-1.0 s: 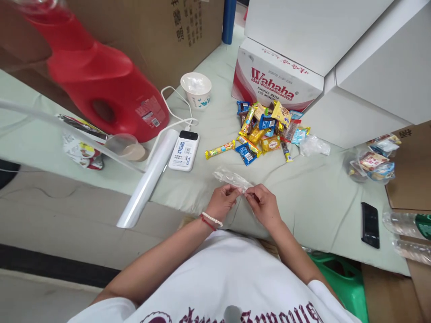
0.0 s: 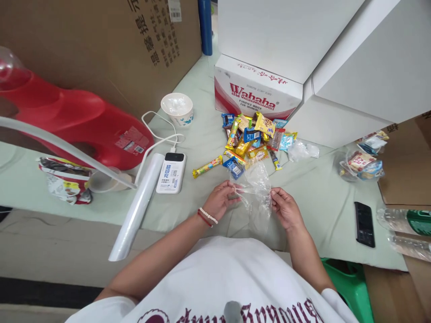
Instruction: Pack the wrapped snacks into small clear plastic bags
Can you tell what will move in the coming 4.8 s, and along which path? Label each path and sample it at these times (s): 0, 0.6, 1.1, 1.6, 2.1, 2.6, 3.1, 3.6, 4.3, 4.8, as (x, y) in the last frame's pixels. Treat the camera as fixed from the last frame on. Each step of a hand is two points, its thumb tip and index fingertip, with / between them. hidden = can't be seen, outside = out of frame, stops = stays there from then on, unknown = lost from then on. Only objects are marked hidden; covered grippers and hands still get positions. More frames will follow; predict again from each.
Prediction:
clear plastic bag: (255, 193) (251, 200) (257, 195) (250, 196) (247, 208) (252, 206) (244, 204) (231, 209) (238, 200) (241, 200)
yellow snack packet with white oval label: (258, 153) (258, 153) (258, 153) (258, 153) (258, 153) (264, 158) (261, 196) (236, 198) stops
left hand: (237, 190)/(232, 190) (247, 183)/(238, 186) (249, 185)/(238, 188) (239, 182)/(232, 186) (217, 190)/(209, 183) (234, 199)/(234, 183) (228, 198)/(225, 180) (211, 211)/(222, 197) (207, 211)/(213, 211) (216, 217)/(221, 205)
right hand: (270, 191)/(270, 196) (258, 189)/(258, 192) (272, 196)/(267, 189) (269, 194)/(268, 190) (281, 203)/(280, 200) (268, 163)/(268, 156) (266, 204)/(261, 193) (241, 204)/(236, 191) (268, 229)/(260, 225) (244, 165)/(244, 160)

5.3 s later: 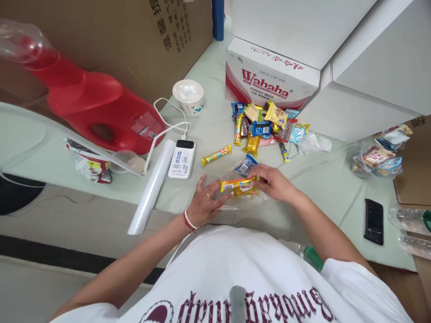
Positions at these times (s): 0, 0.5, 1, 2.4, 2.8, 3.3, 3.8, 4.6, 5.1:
clear plastic bag: (244, 195) (246, 189) (245, 190) (250, 185) (242, 184) (241, 187) (244, 189) (249, 190) (253, 191)
yellow snack packet with white oval label: (246, 190) (246, 190) (246, 190) (249, 184) (242, 184) (234, 184) (242, 185) (248, 186) (251, 188)
long yellow snack bar: (238, 184) (241, 197) (235, 197) (244, 190) (238, 192) (231, 194) (235, 197) (241, 200) (245, 200)
left hand: (222, 204)/(233, 195) (224, 185)/(229, 185) (219, 179)/(219, 185) (240, 190)/(247, 184) (237, 193)/(242, 189) (224, 179)/(228, 186) (237, 184)/(234, 181) (239, 190)/(242, 189) (241, 190)/(247, 191)
right hand: (252, 181)/(249, 180) (251, 210)/(249, 189) (249, 198)/(254, 193) (257, 165)/(259, 161) (244, 195)/(240, 194) (243, 198)/(235, 196) (242, 203)/(235, 199) (248, 202)/(237, 197) (260, 187)/(267, 179)

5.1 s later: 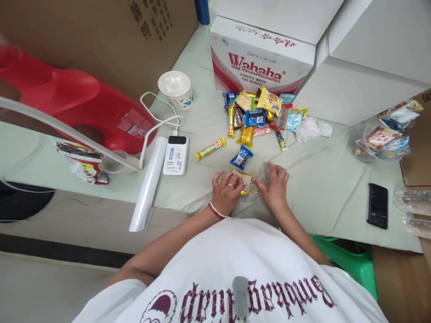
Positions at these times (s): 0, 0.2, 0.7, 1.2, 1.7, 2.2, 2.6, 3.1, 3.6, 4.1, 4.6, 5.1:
clear plastic bag: (250, 183) (249, 184) (233, 180) (230, 181) (232, 182) (240, 184) (271, 181) (334, 162) (394, 144) (399, 146) stops
yellow snack packet with white oval label: (246, 180) (246, 181) (233, 178) (230, 179) (233, 181) (236, 184) (268, 180) (332, 161) (392, 142) (399, 144) stops
long yellow snack bar: (242, 192) (242, 192) (232, 189) (229, 189) (227, 189) (247, 186) (281, 181) (340, 165) (399, 149) (403, 152) stops
clear plastic bag: (308, 129) (308, 129) (308, 129) (308, 129) (308, 129) (308, 129) (308, 129) (308, 129) (308, 129) (309, 130) (280, 167) (268, 173)
left hand: (237, 183)/(244, 183) (235, 183)/(242, 182) (225, 181)/(227, 174) (222, 183)/(221, 181) (228, 194)/(235, 183) (238, 184)/(238, 176) (260, 184)/(257, 180) (242, 181)/(237, 183) (237, 184)/(235, 187) (225, 189)/(224, 193) (274, 176)/(273, 170) (258, 169)/(256, 178)
right hand: (257, 179)/(265, 170) (263, 187)/(264, 188) (242, 178)/(237, 174) (237, 190)/(229, 180) (231, 188)/(227, 174) (249, 177)/(240, 176) (274, 183)/(280, 171) unknown

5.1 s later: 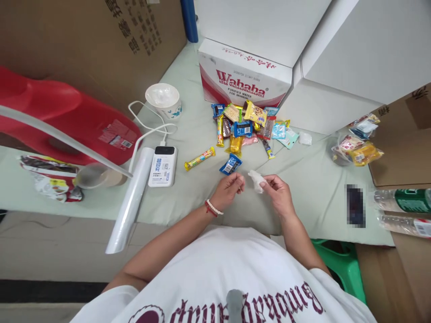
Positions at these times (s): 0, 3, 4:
clear plastic bag: (257, 180) (222, 211) (228, 212)
folded clear plastic bag: hidden (226, 196) (234, 191)
left hand: (247, 177)/(245, 186) (224, 201)/(221, 197) (232, 192)/(228, 195)

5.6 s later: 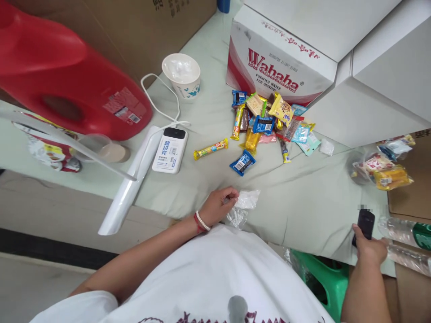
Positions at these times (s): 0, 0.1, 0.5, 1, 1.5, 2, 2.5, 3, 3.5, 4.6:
clear plastic bag: (237, 214) (237, 214) (244, 212) (249, 193) (262, 173) (282, 182) (267, 186) (269, 190) (278, 183) (273, 211)
folded clear plastic bag: (248, 199) (247, 198) (253, 195) (255, 188) (276, 190) (256, 186) (293, 173) (295, 172) (283, 180) (283, 180)
left hand: (236, 199)/(237, 201) (237, 198)/(238, 200) (241, 196)/(241, 198) (229, 204)/(236, 207) (256, 175)/(251, 157) (255, 191)/(250, 170) (231, 187)/(224, 187) (223, 198)/(225, 196) (250, 196)/(249, 198) unknown

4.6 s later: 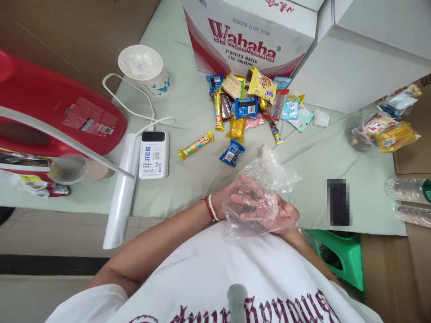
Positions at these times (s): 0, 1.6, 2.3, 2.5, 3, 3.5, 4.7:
clear plastic bag: (259, 199) (246, 193) (361, 286) (379, 271) hidden hidden hidden
folded clear plastic bag: (271, 164) (271, 164) (271, 164) (276, 161) (253, 168) (244, 179) (246, 178)
right hand: (278, 205)/(273, 211) (273, 182)/(271, 179) (350, 236)/(347, 230) (283, 180)/(283, 179) (257, 178)/(259, 182) (271, 171)/(274, 175) (276, 171)/(278, 172)

